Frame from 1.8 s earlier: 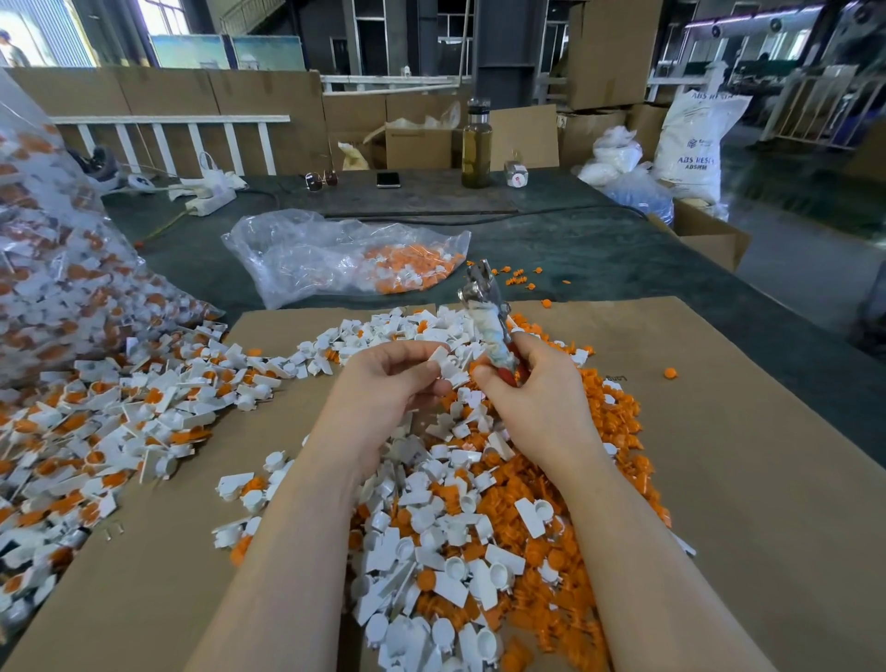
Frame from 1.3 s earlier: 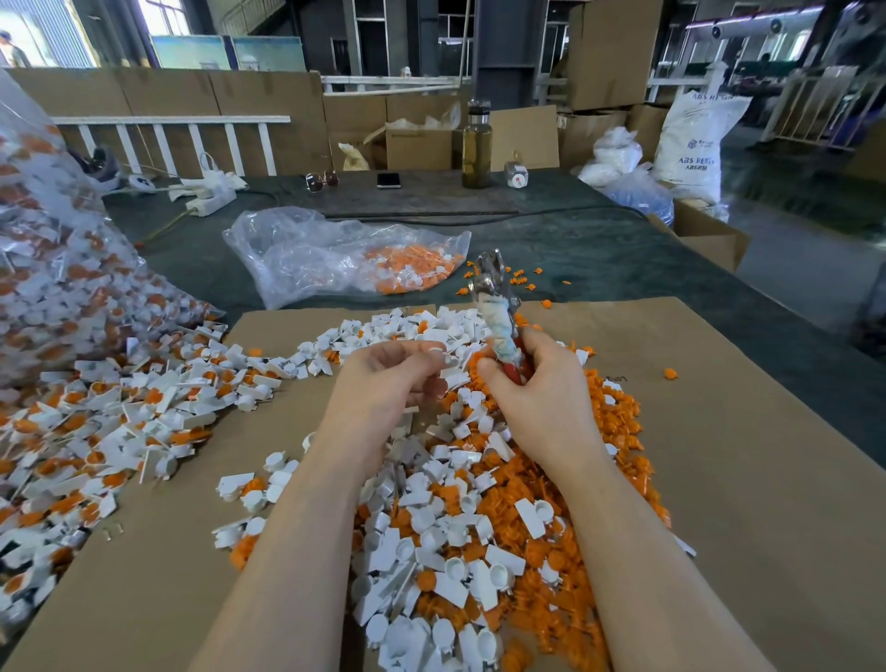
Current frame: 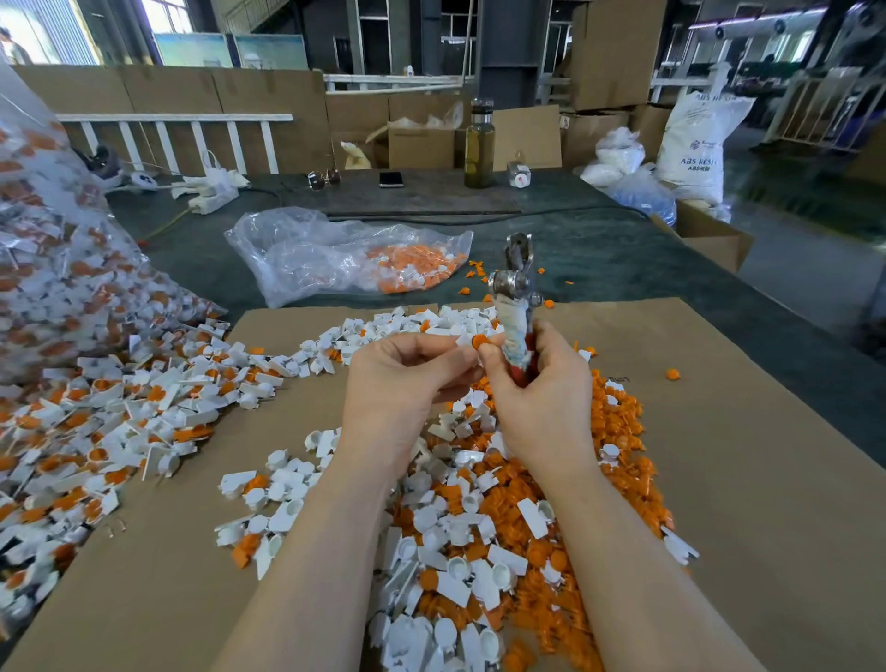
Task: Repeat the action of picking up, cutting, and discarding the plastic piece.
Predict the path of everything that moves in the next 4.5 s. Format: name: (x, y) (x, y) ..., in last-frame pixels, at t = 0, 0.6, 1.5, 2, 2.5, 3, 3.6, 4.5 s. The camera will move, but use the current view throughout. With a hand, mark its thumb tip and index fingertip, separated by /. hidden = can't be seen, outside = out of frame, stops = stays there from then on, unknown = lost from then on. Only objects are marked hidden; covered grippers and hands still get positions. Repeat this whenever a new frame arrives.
metal pliers with taped red handles: (514, 308) (497, 307) (488, 321) (494, 312) (490, 317) (457, 358) (453, 359) (495, 328)
small white plastic piece: (465, 344) (457, 342) (424, 333) (455, 346) (426, 335) (403, 326) (401, 327) (225, 357)
small orange plastic cap: (479, 341) (472, 340) (439, 333) (440, 335) (441, 337) (418, 327) (415, 328) hidden
left hand: (476, 353)/(474, 348) (467, 344)/(460, 346) (435, 335)/(429, 336) (462, 347)/(457, 352) (434, 338)/(432, 339) (412, 332)/(413, 332) (407, 331)/(411, 332) (210, 346)/(238, 356)
right hand: (477, 343)/(494, 338) (474, 348)/(484, 342) (475, 366)/(478, 369) (470, 347)/(482, 354) (468, 361)/(475, 360) (450, 411)/(455, 391) (466, 410)/(451, 407) (488, 368)/(499, 365)

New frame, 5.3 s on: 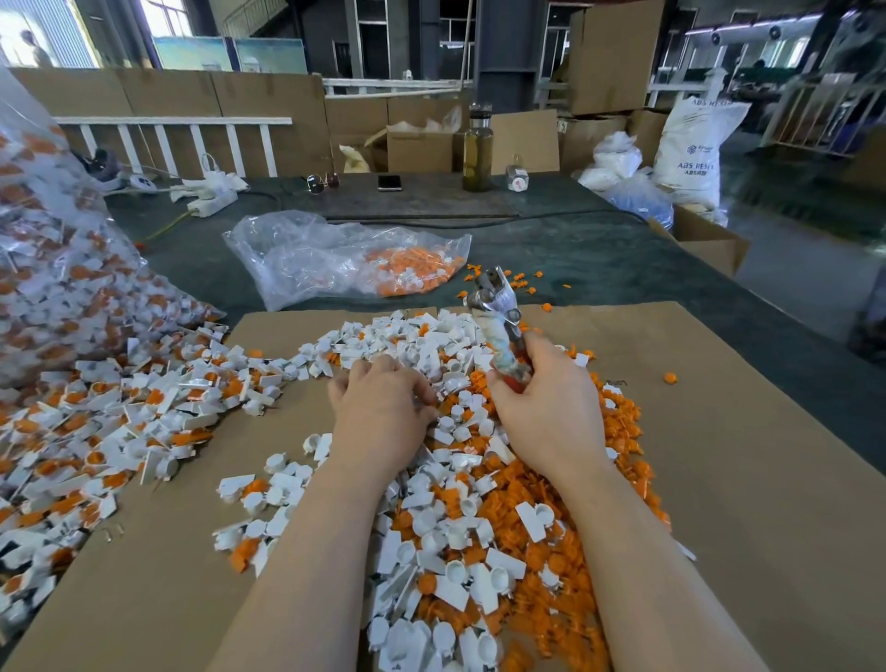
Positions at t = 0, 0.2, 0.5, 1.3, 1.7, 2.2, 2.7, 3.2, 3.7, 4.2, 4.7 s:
metal pliers with taped red handles: (500, 327) (495, 332) (487, 327) (490, 324) (491, 324) (492, 324) (490, 324) (499, 319) (495, 320) (479, 324) (480, 325)
small orange plastic cap: hidden hidden (463, 368) (479, 362) (480, 362) (481, 361) (479, 361) (477, 355) (470, 356) (468, 360) (450, 352)
small white plastic piece: hidden hidden hidden (414, 405) (417, 408) (409, 372) (424, 361) (443, 357) (454, 355) (454, 357) (436, 350)
left hand: (438, 397)/(434, 389) (438, 385)/(440, 390) (451, 363)/(464, 358) (421, 407)/(419, 397) (427, 415)/(414, 400) (423, 377)/(412, 352) (443, 366)/(426, 367) (450, 362)/(442, 368) (465, 367)/(458, 370) (464, 367)/(455, 370) (446, 352)/(439, 358)
right hand: (490, 368)/(505, 371) (486, 370)/(498, 383) (474, 368)/(483, 376) (477, 361)/(490, 377) (477, 360)/(490, 376) (477, 362)/(489, 371) (477, 362)/(490, 368) (477, 358)/(490, 364) (472, 363)/(488, 359) (470, 370)/(482, 362) (473, 373)/(479, 372)

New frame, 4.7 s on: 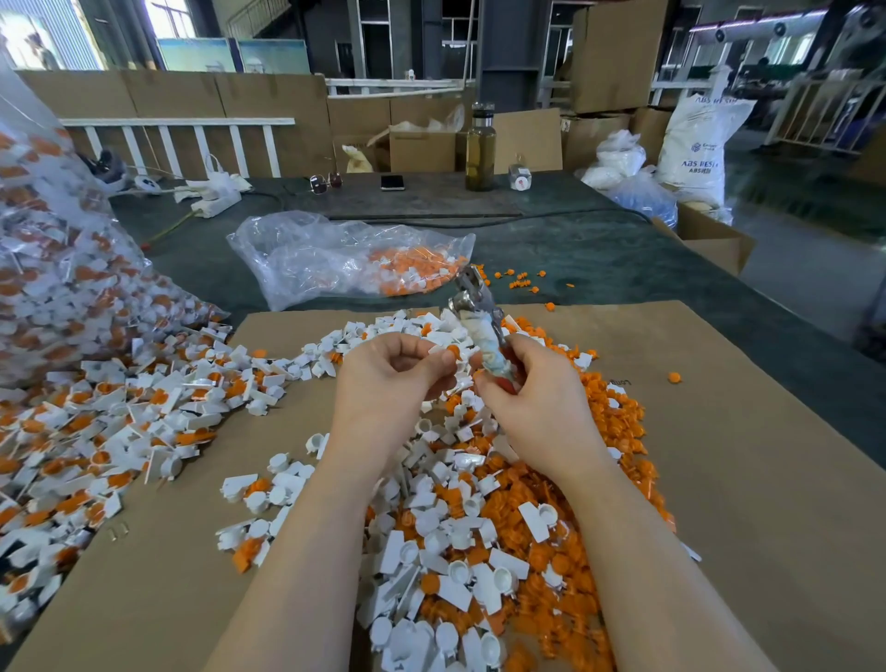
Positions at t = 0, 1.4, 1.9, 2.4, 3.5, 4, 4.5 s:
metal pliers with taped red handles: (483, 324) (459, 359) (470, 355) (483, 346) (492, 342) (479, 340) (504, 327)
small orange plastic cap: (453, 352) (423, 329) hidden hidden hidden hidden hidden
small white plastic piece: (439, 349) (407, 327) (262, 347) hidden hidden hidden hidden
small orange plastic cap: hidden hidden hidden hidden hidden (467, 375) (490, 367)
left hand: (448, 351)/(441, 358) (416, 334)/(417, 334) (268, 351)/(276, 340) (193, 358)/(221, 346) (447, 388)/(449, 392) (459, 374)/(461, 370) (411, 418)/(407, 411)
right hand: (476, 372)/(482, 372) (472, 413)/(456, 415) (474, 399)/(480, 399) (481, 387)/(488, 385) (489, 383)/(501, 393) (465, 376)/(478, 374) (489, 367)/(500, 375)

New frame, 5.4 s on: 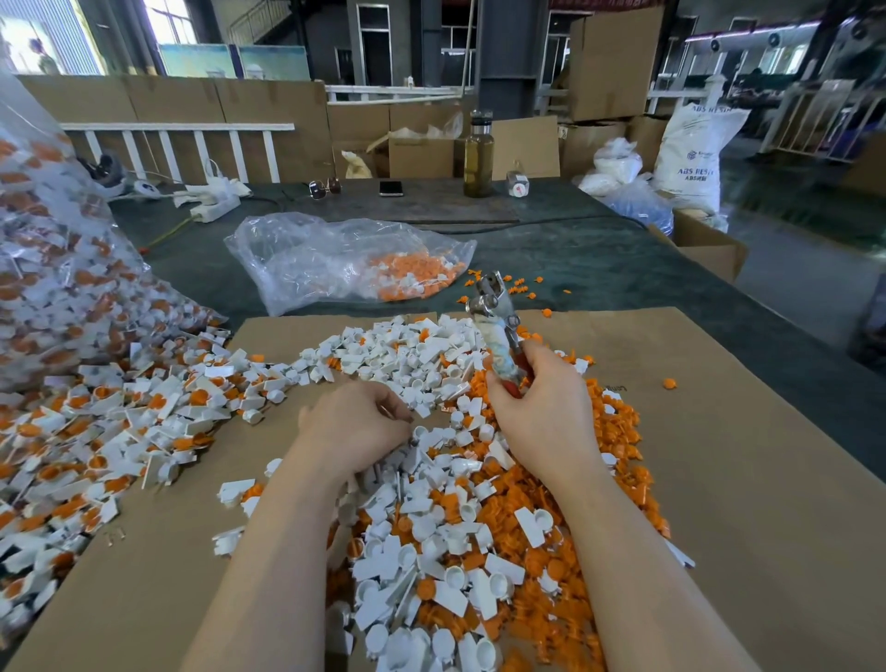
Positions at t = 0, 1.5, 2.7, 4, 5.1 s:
metal pliers with taped red handles: (501, 333) (486, 332) (480, 334) (456, 369) (469, 361)
small orange plastic cap: (489, 373) (468, 362) (465, 366) (418, 338) hidden
small white plastic piece: hidden (436, 365) (452, 366) (404, 338) (219, 373)
left hand: (407, 421)/(410, 422) (447, 378)/(430, 359) (460, 373)/(454, 375) (412, 346)/(410, 346) (220, 390)/(225, 370)
right hand: (486, 372)/(495, 369) (463, 367)/(481, 364) (470, 376)/(477, 373) (460, 423)/(448, 411) (469, 406)/(476, 409)

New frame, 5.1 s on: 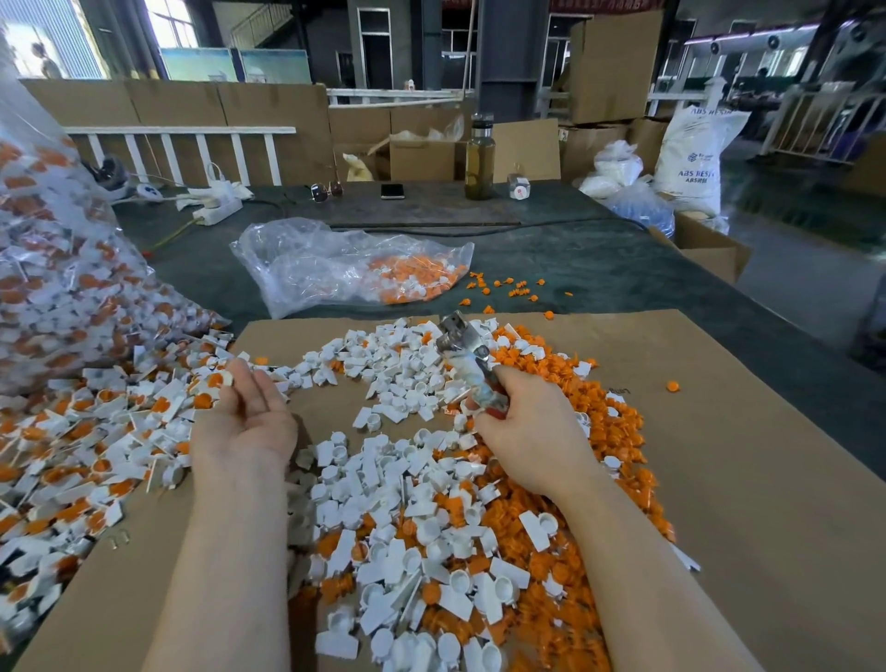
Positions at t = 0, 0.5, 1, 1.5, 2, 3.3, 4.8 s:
metal pliers with taped red handles: (472, 364) (484, 354) (492, 350) (490, 350) (489, 342) (499, 336) (500, 332)
small orange plastic cap: hidden hidden hidden hidden (463, 383) (483, 366) (479, 368)
small white plastic piece: hidden hidden hidden hidden hidden (433, 373) (466, 370)
left hand: (224, 394)/(228, 374) (354, 343)/(348, 337) (472, 435)/(484, 443) (494, 454)/(487, 446) (466, 395)/(458, 382) (438, 374)/(440, 373) (473, 380)/(468, 382)
right hand: (473, 409)/(479, 413) (482, 398)/(490, 403) (487, 394)/(498, 397) (488, 395)/(497, 391) (469, 376)/(478, 383) (479, 369)/(486, 363) (473, 367)/(493, 372)

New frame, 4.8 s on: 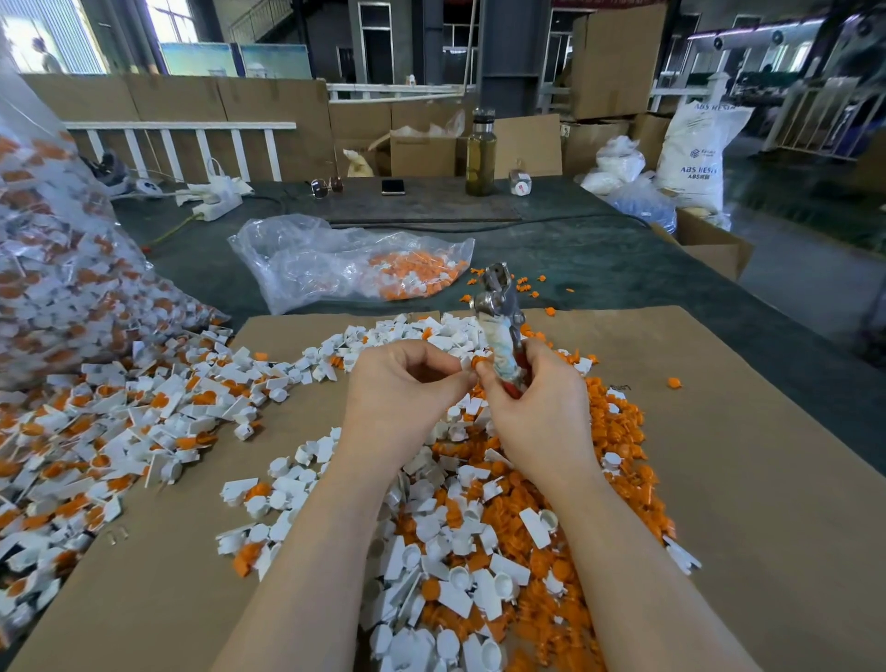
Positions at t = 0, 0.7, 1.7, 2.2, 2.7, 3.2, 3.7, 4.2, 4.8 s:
metal pliers with taped red handles: (501, 327) (482, 333) (457, 365) (457, 366) (472, 357) (487, 347) (489, 346) (484, 350) (478, 348)
small orange plastic cap: (479, 363) (463, 362) (421, 332) (421, 334) hidden hidden hidden hidden hidden
small white plastic piece: (467, 366) (449, 357) (407, 329) (407, 331) (250, 357) hidden hidden hidden hidden
left hand: (474, 376)/(468, 377) (459, 359)/(449, 366) (420, 337)/(415, 338) (421, 337)/(417, 339) (254, 361)/(260, 343) (225, 352)/(230, 343) (445, 434)/(449, 438) (448, 413)/(454, 420) (439, 379)/(442, 379)
right hand: (474, 362)/(493, 368) (473, 378)/(473, 367) (464, 419)/(444, 411) (466, 416)/(451, 417) (475, 406)/(477, 406) (482, 390)/(484, 389) (487, 391)/(492, 393) (478, 392)/(483, 390) (464, 384)/(476, 376)

